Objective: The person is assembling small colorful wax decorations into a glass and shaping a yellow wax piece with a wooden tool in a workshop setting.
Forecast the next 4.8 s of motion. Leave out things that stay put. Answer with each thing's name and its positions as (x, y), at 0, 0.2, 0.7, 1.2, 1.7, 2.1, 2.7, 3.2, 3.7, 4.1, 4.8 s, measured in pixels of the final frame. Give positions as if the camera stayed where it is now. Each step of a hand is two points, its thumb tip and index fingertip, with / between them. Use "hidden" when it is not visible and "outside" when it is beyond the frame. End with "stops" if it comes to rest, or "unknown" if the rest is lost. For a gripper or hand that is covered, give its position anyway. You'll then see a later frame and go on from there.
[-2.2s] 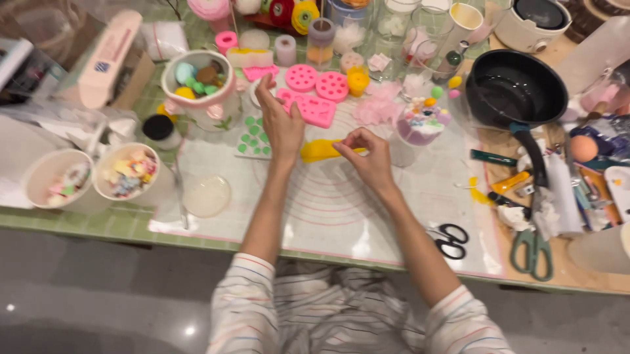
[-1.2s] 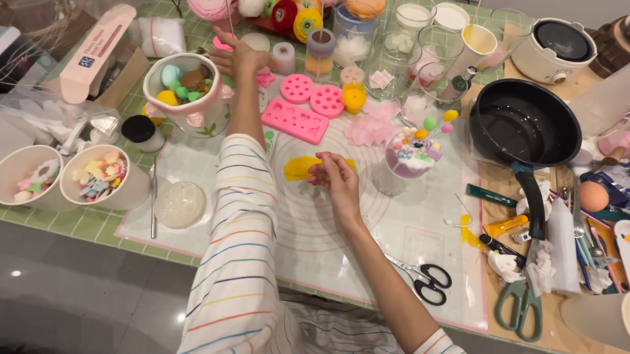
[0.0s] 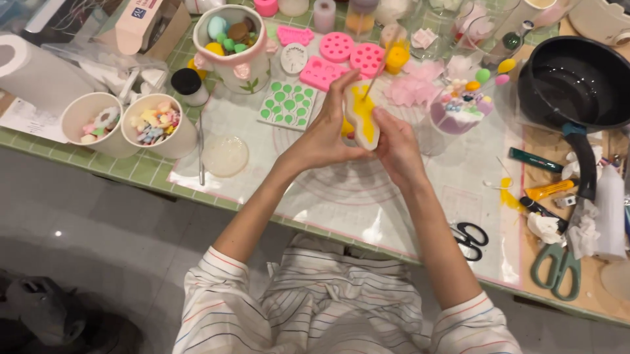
translucent white silicone mold: (361, 116) (362, 125) (363, 128) (362, 130) (360, 132) (357, 135) (357, 137) (359, 138) (352, 138) (356, 138) (349, 139)
yellow and white wax figure: (363, 111) (365, 121) (364, 123) (363, 124) (360, 126) (357, 129) (357, 132) (359, 131) (357, 132) (361, 136) (351, 143)
thin wooden skewer: (381, 64) (392, 85) (395, 114) (403, 129) (393, 128) (373, 120) (369, 114) (352, 91) (393, 145) (418, 160) (387, 209)
left hand: (372, 150)/(347, 62) (348, 122)/(337, 83) (356, 113)/(358, 105) (353, 115)/(343, 89) (350, 115)/(340, 88) (346, 115)/(340, 93) (344, 117)/(349, 98) (346, 118)/(356, 106) (349, 121)/(357, 102) (348, 127)/(355, 105) (342, 132)/(348, 110)
right hand: (391, 108)/(363, 105) (378, 121)/(361, 115) (377, 118)/(361, 116) (376, 119)/(358, 120) (375, 121)/(359, 124) (374, 125)/(359, 129) (370, 130)/(359, 133) (375, 127)/(359, 124) (368, 134)/(356, 134) (369, 133)/(359, 121) (358, 135)/(351, 118)

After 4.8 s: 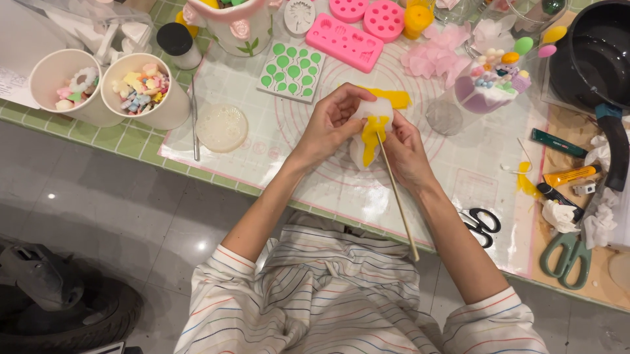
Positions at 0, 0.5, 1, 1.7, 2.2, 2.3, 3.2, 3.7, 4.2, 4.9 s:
translucent white silicone mold: (369, 132) (367, 130) (369, 131) (365, 132) (367, 125) (368, 122) (381, 120) (360, 120) (341, 122) (290, 128)
yellow and white wax figure: (372, 137) (371, 135) (371, 136) (368, 136) (370, 128) (370, 129) (363, 117) (327, 121) (332, 114) (411, 118)
thin wooden skewer: (397, 196) (394, 190) (379, 188) (349, 183) (365, 171) (346, 181) (302, 144) (276, 119) (253, 125) (327, 107)
left hand: (363, 124)/(372, 99) (362, 124)/(370, 98) (363, 122)/(371, 98) (364, 117)/(370, 98) (364, 112)/(369, 91) (364, 111)/(369, 90) (380, 125)/(362, 90) (317, 129)/(347, 93) (334, 133)/(345, 81) (376, 166)/(375, 152)
right hand: (380, 127)/(371, 106) (376, 127)/(370, 106) (376, 130)/(371, 107) (373, 131)/(367, 110) (373, 125)/(369, 101) (372, 127)/(370, 102) (379, 117)/(380, 102) (358, 114)/(368, 95) (368, 98)/(350, 95) (432, 111)/(405, 94)

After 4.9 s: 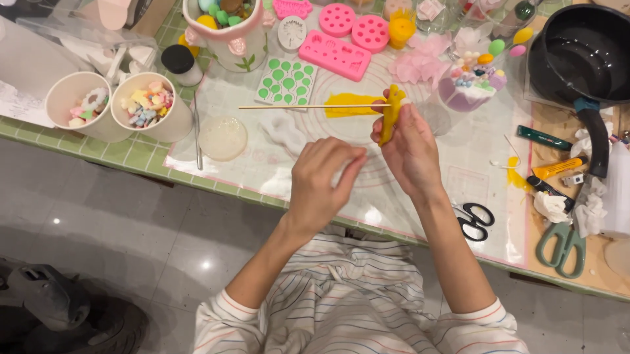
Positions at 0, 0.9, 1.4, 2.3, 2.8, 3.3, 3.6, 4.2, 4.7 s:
yellow and white wax figure: (392, 113) (392, 127) (388, 122) (383, 124) (384, 121) (384, 126) (392, 136) (388, 146) (391, 166)
thin wooden skewer: (313, 106) (314, 132) (316, 118) (318, 119) (319, 126) (316, 120) (318, 124) (318, 130) (321, 148)
left hand: (360, 159)/(358, 145) (345, 133)/(349, 132) (349, 121)/(347, 119) (361, 119)/(349, 124) (358, 121)/(352, 131) (365, 123)/(351, 120) (365, 134)/(354, 132) (364, 146)/(351, 142) (364, 163)/(352, 158)
right hand: (410, 105)/(386, 91) (410, 115)/(380, 109) (404, 108)/(377, 106) (395, 108)/(372, 108) (394, 109)/(375, 106) (388, 120)/(376, 113) (377, 141)/(386, 134) (375, 156)/(384, 148) (377, 173)/(385, 166)

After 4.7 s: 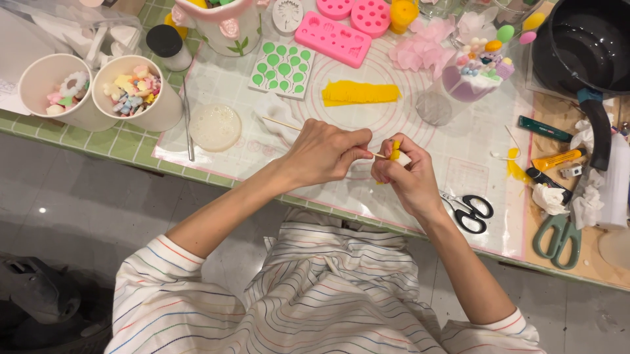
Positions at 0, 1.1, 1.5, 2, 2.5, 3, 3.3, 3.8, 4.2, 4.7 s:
yellow and white wax figure: (397, 157) (422, 154) (416, 161) (415, 162) (426, 158) (389, 150) (391, 154) (407, 148) (405, 146) (409, 142)
thin wooden skewer: (324, 138) (345, 144) (340, 145) (341, 147) (359, 123) (351, 74) (351, 78) (361, 79) (343, 106) (338, 117)
left hand: (369, 154)/(356, 149) (371, 146)/(357, 147) (363, 150)/(348, 151) (362, 155)/(348, 153) (338, 121)/(330, 114) (362, 92)/(379, 89) (370, 99)/(377, 104) (359, 99)/(345, 91) (374, 133)/(369, 128) (380, 128)/(373, 120)
right hand: (381, 164)/(391, 158) (402, 156)/(413, 154) (400, 167)/(411, 162) (401, 174)/(409, 166) (418, 153)/(424, 147) (401, 124)/(394, 128) (405, 126)/(396, 132) (409, 121)/(396, 131) (406, 115)/(400, 140) (410, 109)/(397, 128)

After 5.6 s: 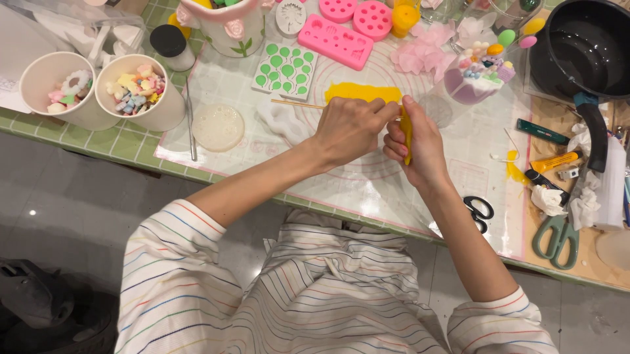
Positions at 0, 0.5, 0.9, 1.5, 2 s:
yellow and white wax figure: (407, 133) (415, 122) (412, 121) (410, 123) (420, 119)
thin wooden skewer: (336, 109) (337, 110) (334, 111) (333, 112) (296, 108)
left hand: (380, 126)/(389, 113) (393, 111)/(385, 110) (378, 114)/(370, 112) (375, 114)/(365, 119) (325, 109)/(311, 126)
right hand: (410, 98)/(399, 117) (407, 110)/(400, 108) (397, 120)/(391, 105) (394, 123)/(393, 117) (398, 123)/(401, 113)

